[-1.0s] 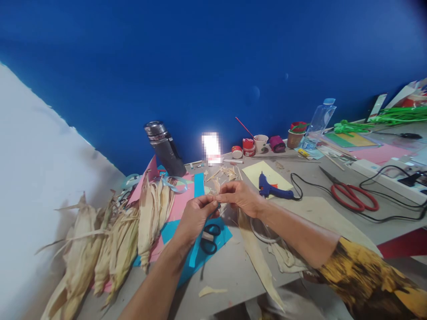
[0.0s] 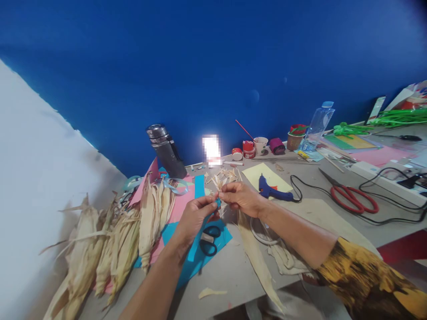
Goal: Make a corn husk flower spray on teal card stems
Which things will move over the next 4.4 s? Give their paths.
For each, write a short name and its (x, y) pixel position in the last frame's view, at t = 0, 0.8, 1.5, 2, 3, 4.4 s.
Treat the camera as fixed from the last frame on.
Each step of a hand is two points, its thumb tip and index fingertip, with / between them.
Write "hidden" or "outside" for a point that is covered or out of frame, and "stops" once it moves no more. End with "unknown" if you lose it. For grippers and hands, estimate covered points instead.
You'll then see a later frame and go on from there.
blue hot glue gun: (272, 191) (272, 191) (265, 183) (231, 208) (233, 209) (269, 201)
teal card strip: (196, 244) (211, 200) (204, 197) (204, 198) (206, 198) (217, 202)
corn husk flower on a thin stem: (218, 186) (222, 185) (228, 182) stops
left hand: (221, 203)/(219, 204) (220, 202)/(216, 204) (211, 198)/(209, 201) (212, 199)/(211, 201) (213, 200)/(211, 202) (224, 205)/(223, 205)
right hand: (219, 195)/(220, 197) (223, 190)/(222, 192) (271, 189)/(263, 182) (239, 217)/(234, 212) (241, 220)/(241, 216) (226, 195)/(231, 199)

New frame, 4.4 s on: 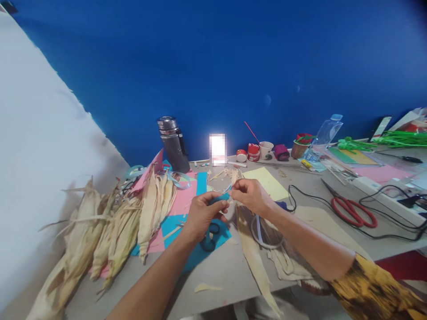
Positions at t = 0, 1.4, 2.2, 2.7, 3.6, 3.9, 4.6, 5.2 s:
teal card strip: (222, 198) (222, 202) (226, 198) (227, 196) (230, 198) (229, 197) (224, 193) (203, 190)
left hand: (229, 202)/(227, 202) (230, 202)/(229, 205) (228, 203)/(228, 204) (231, 199)/(228, 206) (233, 202)/(234, 205) (233, 201)/(231, 209) (226, 198)/(227, 204) (208, 188)/(205, 188)
right hand: (231, 192)/(235, 198) (231, 193)/(238, 200) (228, 195)/(234, 202) (230, 196)/(230, 199) (228, 197)/(235, 199) (232, 196)/(228, 201) (238, 184)/(238, 189) (241, 189)/(242, 193)

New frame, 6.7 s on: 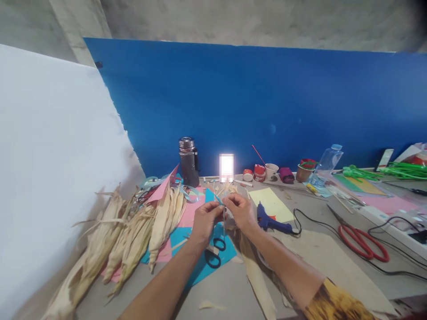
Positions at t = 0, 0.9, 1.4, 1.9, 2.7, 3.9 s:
teal card strip: (220, 202) (224, 204) (217, 205) (217, 208) (225, 206) (232, 210)
small corn husk flower sprig: (225, 216) (229, 215) (224, 206) (229, 200) (222, 195) (235, 225)
left hand: (225, 207)/(222, 209) (230, 209)/(226, 213) (220, 203)/(219, 206) (225, 208)/(222, 209) (228, 209)/(226, 214) (234, 217)/(232, 219)
right hand: (224, 200)/(225, 206) (226, 199)/(226, 205) (227, 203)/(225, 207) (229, 207)/(228, 207) (231, 208)/(229, 208) (232, 208)/(236, 213)

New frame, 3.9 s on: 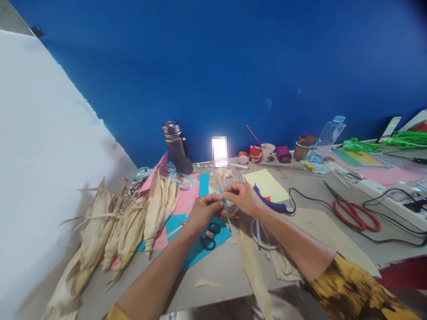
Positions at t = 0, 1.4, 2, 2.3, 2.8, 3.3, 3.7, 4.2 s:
corn husk flower on a thin stem: (226, 175) (226, 175) (236, 178) (238, 179) (240, 178) (242, 178) stops

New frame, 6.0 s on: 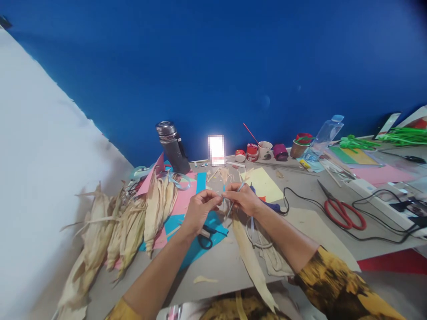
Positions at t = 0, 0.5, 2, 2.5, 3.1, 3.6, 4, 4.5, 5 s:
teal card strip: (224, 191) (216, 194) (218, 194) (216, 194) (217, 195) (217, 197) (216, 196) (215, 195) (210, 195)
corn husk flower on a thin stem: (246, 180) (230, 176) (226, 182) (225, 183) (224, 184) (227, 190) (227, 190) (223, 186) (211, 188)
small corn husk flower sprig: (227, 208) (222, 210) (220, 207) (219, 211) (208, 180) (207, 182) (205, 182) (201, 182) (198, 181)
left hand: (221, 198)/(218, 200) (216, 195)/(212, 193) (220, 200)/(221, 199) (218, 198)/(216, 200) (216, 198)/(214, 202) (219, 198)/(216, 204) (215, 198)/(214, 201) (214, 198)/(212, 200) (208, 196)/(207, 199)
right hand: (222, 194)/(228, 197) (221, 195)/(222, 191) (217, 194)/(223, 197) (217, 197)/(221, 200) (217, 199)/(220, 199) (217, 197)/(223, 200) (217, 198)/(219, 198) stops

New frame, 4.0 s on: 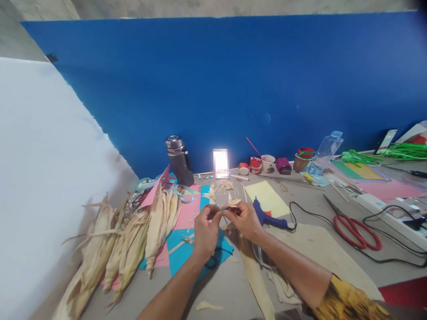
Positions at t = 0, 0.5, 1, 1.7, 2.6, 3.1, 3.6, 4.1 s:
teal card strip: (222, 209) (221, 208) (216, 207) (194, 203) (222, 210) stops
corn husk flower on a thin stem: (233, 203) (229, 198) (217, 200) (187, 187) (227, 201) (224, 201) (229, 202) (234, 203)
left hand: (221, 210)/(220, 213) (220, 210)/(217, 213) (214, 208)/(213, 211) (202, 202)/(200, 204) (223, 212)/(221, 218) (223, 214)/(224, 216) stops
right hand: (222, 210)/(224, 211) (223, 211)/(222, 212) (223, 211)/(222, 210) (225, 210)/(223, 213) (224, 211)/(225, 217) (224, 212)/(225, 221) (224, 210)/(225, 214) (223, 210)/(223, 209)

